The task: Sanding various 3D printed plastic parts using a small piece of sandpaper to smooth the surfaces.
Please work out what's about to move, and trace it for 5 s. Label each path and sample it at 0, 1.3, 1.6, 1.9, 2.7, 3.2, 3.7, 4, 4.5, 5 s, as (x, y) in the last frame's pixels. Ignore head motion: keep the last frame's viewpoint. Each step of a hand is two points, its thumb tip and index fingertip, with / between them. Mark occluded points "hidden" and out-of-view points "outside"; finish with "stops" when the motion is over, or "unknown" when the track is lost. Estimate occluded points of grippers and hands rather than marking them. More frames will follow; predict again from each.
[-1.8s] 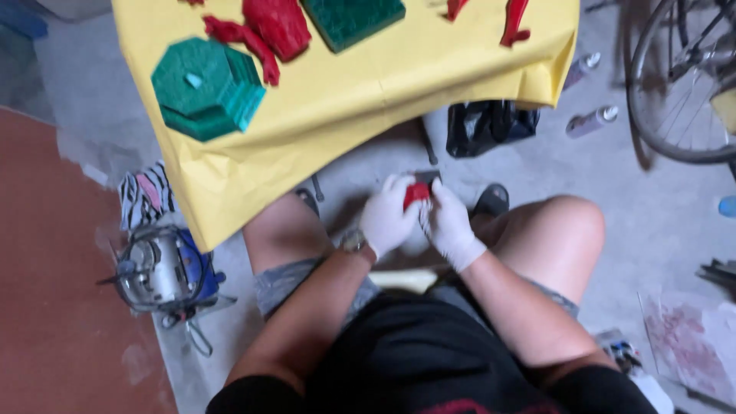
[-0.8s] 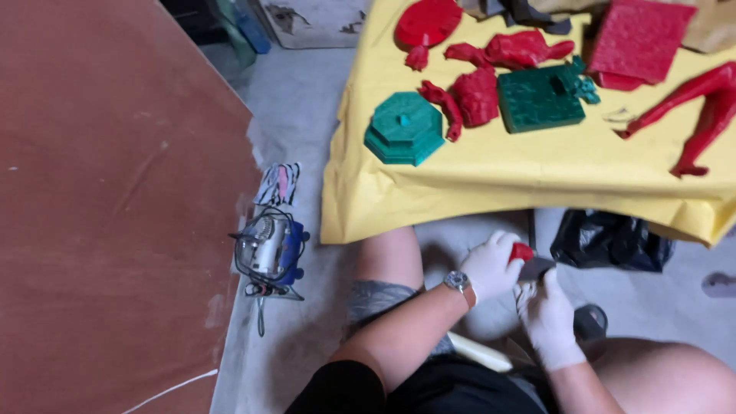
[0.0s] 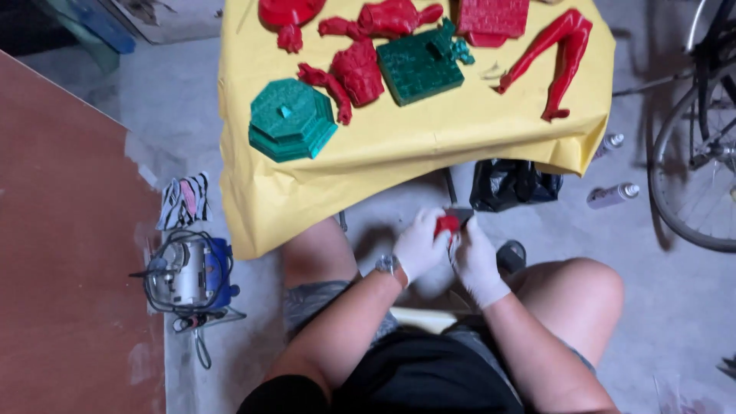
small chunky red printed part: (446, 225) (426, 229) (430, 214) (421, 231) (419, 239) (426, 233) (433, 233) (436, 227) (451, 225) (444, 219)
small dark sandpaper piece: (461, 215) (438, 219) (435, 220) (433, 220) (426, 221) (434, 215) (451, 226) (456, 228) (466, 216) (448, 238)
left hand: (448, 233)/(444, 213) (424, 217)/(436, 217) (420, 215)/(416, 221) (423, 219)/(430, 226) (429, 219)/(435, 226) (427, 219)/(436, 222) (431, 222)/(431, 211) (434, 223)/(433, 211) (449, 231)/(448, 209) (441, 232)/(442, 211)
right hand: (469, 207)/(453, 206) (444, 233)/(437, 212) (421, 253)/(413, 227) (435, 237)/(430, 213) (435, 249)/(422, 230) (440, 233)/(435, 213) (454, 228)/(449, 220) (454, 224)/(451, 219) (467, 212)/(464, 212) (467, 228)/(465, 227)

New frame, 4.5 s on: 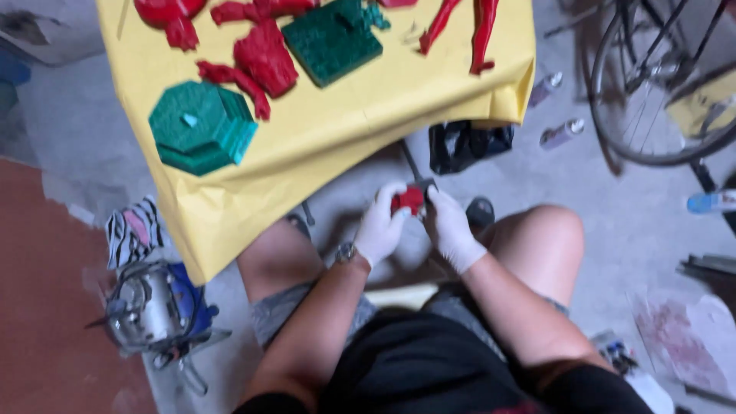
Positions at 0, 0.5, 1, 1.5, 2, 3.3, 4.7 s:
small chunky red printed part: (408, 201) (401, 196) (408, 200) (384, 205) stops
small dark sandpaper piece: (423, 189) (412, 214) (423, 204) (445, 182) (436, 185) (401, 207) (405, 205)
left hand: (408, 208)/(402, 186) (400, 210)/(396, 189) (409, 214)/(412, 195) (393, 216)/(381, 186) (404, 215)/(387, 190) (391, 216)/(382, 188) (391, 208)/(381, 193)
right hand: (424, 185)/(421, 185) (428, 200)/(426, 199) (431, 194)/(431, 196) (462, 169)/(455, 180) (445, 183)/(446, 168) (410, 215)/(400, 203) (411, 210)/(403, 201)

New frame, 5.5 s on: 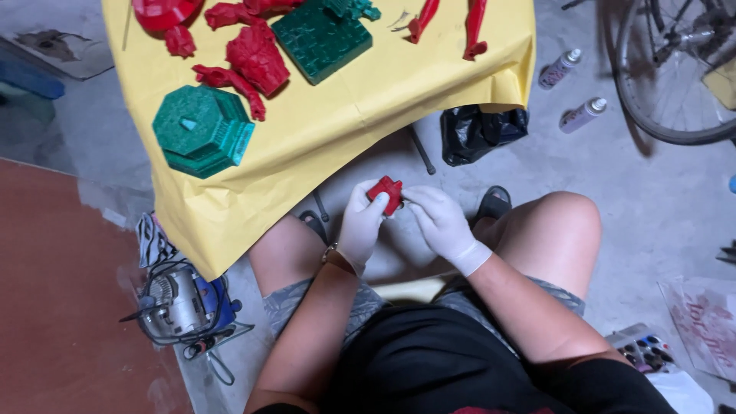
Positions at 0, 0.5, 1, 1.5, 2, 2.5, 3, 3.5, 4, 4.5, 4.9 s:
small chunky red printed part: (385, 194) (383, 193) (381, 206) (385, 211) (353, 165) (301, 96) (296, 102) stops
small dark sandpaper piece: (405, 199) (399, 200) (397, 194) (402, 185) (434, 178) (431, 179) (430, 179) (430, 170) (440, 165) (431, 168) (399, 182)
red printed figure arm: (238, 84) (238, 84) (238, 84) (238, 84) (238, 84) (238, 84) (238, 84) (242, 86) (315, 175) (390, 198) (389, 206)
left hand: (385, 193)/(381, 182) (377, 189)/(383, 179) (380, 199)/(391, 202) (385, 202)/(393, 210) (361, 180)/(336, 136) (312, 114)/(276, 88) (238, 74)/(223, 60) (227, 77)/(226, 67) (301, 190)/(294, 151) (392, 204)/(388, 191) (396, 208)/(394, 191)
right hand: (411, 204)/(402, 194) (405, 208)/(397, 193) (403, 211)/(394, 197) (414, 194)/(404, 182) (445, 169)/(442, 162) (443, 168)/(440, 164) (441, 164)/(439, 164) (440, 159)/(438, 151) (451, 159)/(452, 150) (443, 168)/(435, 153) (412, 193)/(400, 180)

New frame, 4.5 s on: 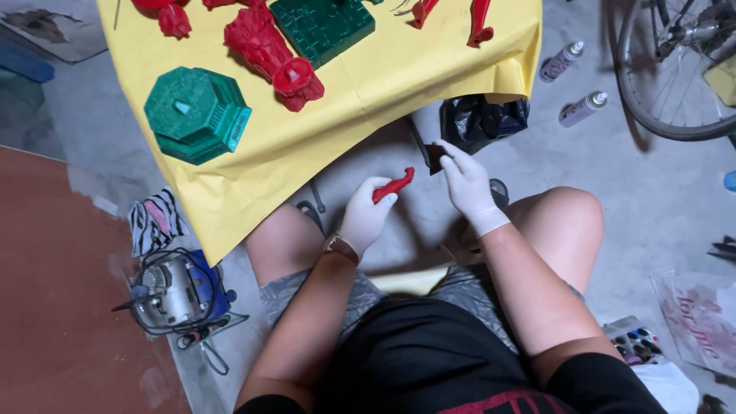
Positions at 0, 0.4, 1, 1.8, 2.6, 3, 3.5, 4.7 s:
small dark sandpaper piece: (434, 158) (401, 171) (402, 173) (402, 165) (412, 157) (411, 158) (413, 158) (435, 168)
right hand: (445, 158)/(438, 142) (414, 183)/(403, 168) (413, 185)/(399, 174) (412, 186)/(401, 170) (422, 173)/(412, 158) (418, 175)/(410, 158) (423, 178)/(414, 159) (441, 160)/(435, 153)

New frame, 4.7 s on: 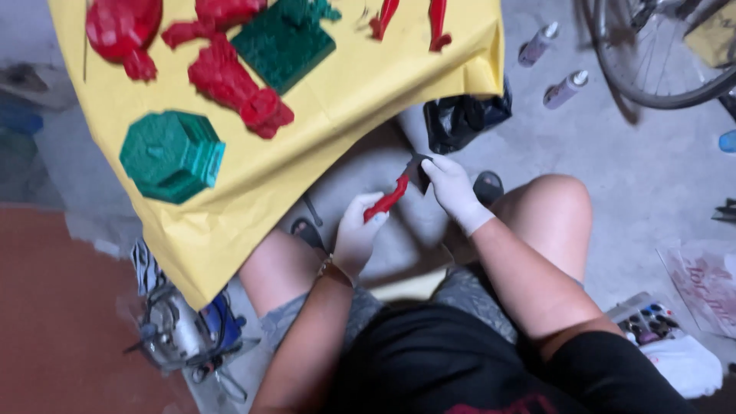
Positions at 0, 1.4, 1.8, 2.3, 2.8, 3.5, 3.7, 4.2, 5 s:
small dark sandpaper piece: (419, 171) (403, 178) (399, 177) (397, 175) (392, 175) (384, 182) (415, 167) (412, 161) (412, 168)
red printed figure arm: (386, 201) (388, 194) (388, 210) (389, 205) (386, 205) (366, 208) (381, 196) (378, 202) (375, 203)
left hand: (385, 210)/(381, 192) (377, 202)/(385, 190) (396, 215)/(392, 202) (393, 212)/(387, 200) (391, 212)/(385, 199) (375, 204)/(376, 193) (373, 207)/(379, 198) (370, 201)/(380, 197) (365, 200)/(383, 204)
right hand: (423, 162)/(417, 157) (410, 174)/(401, 160) (407, 184)/(397, 171) (408, 186)/(397, 174) (401, 194)/(392, 181) (390, 208)/(379, 192) (427, 162)/(415, 148) (421, 164)/(410, 150) (404, 177)/(396, 166)

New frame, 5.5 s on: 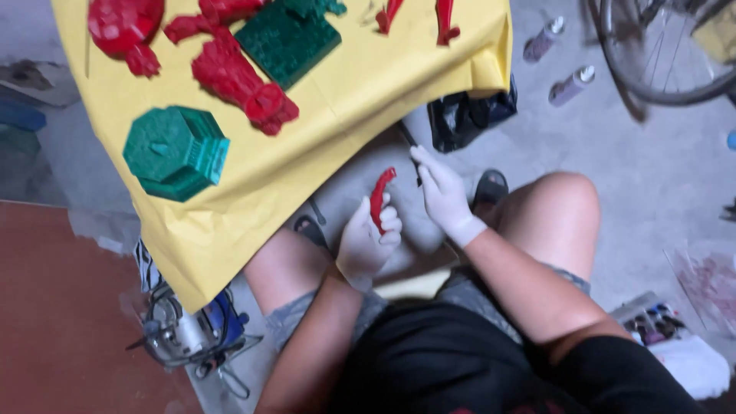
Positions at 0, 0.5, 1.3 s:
small dark sandpaper piece: (416, 169) (396, 175) (400, 182)
right hand: (423, 168)/(412, 152) (407, 184)/(394, 168) (415, 174)/(408, 164)

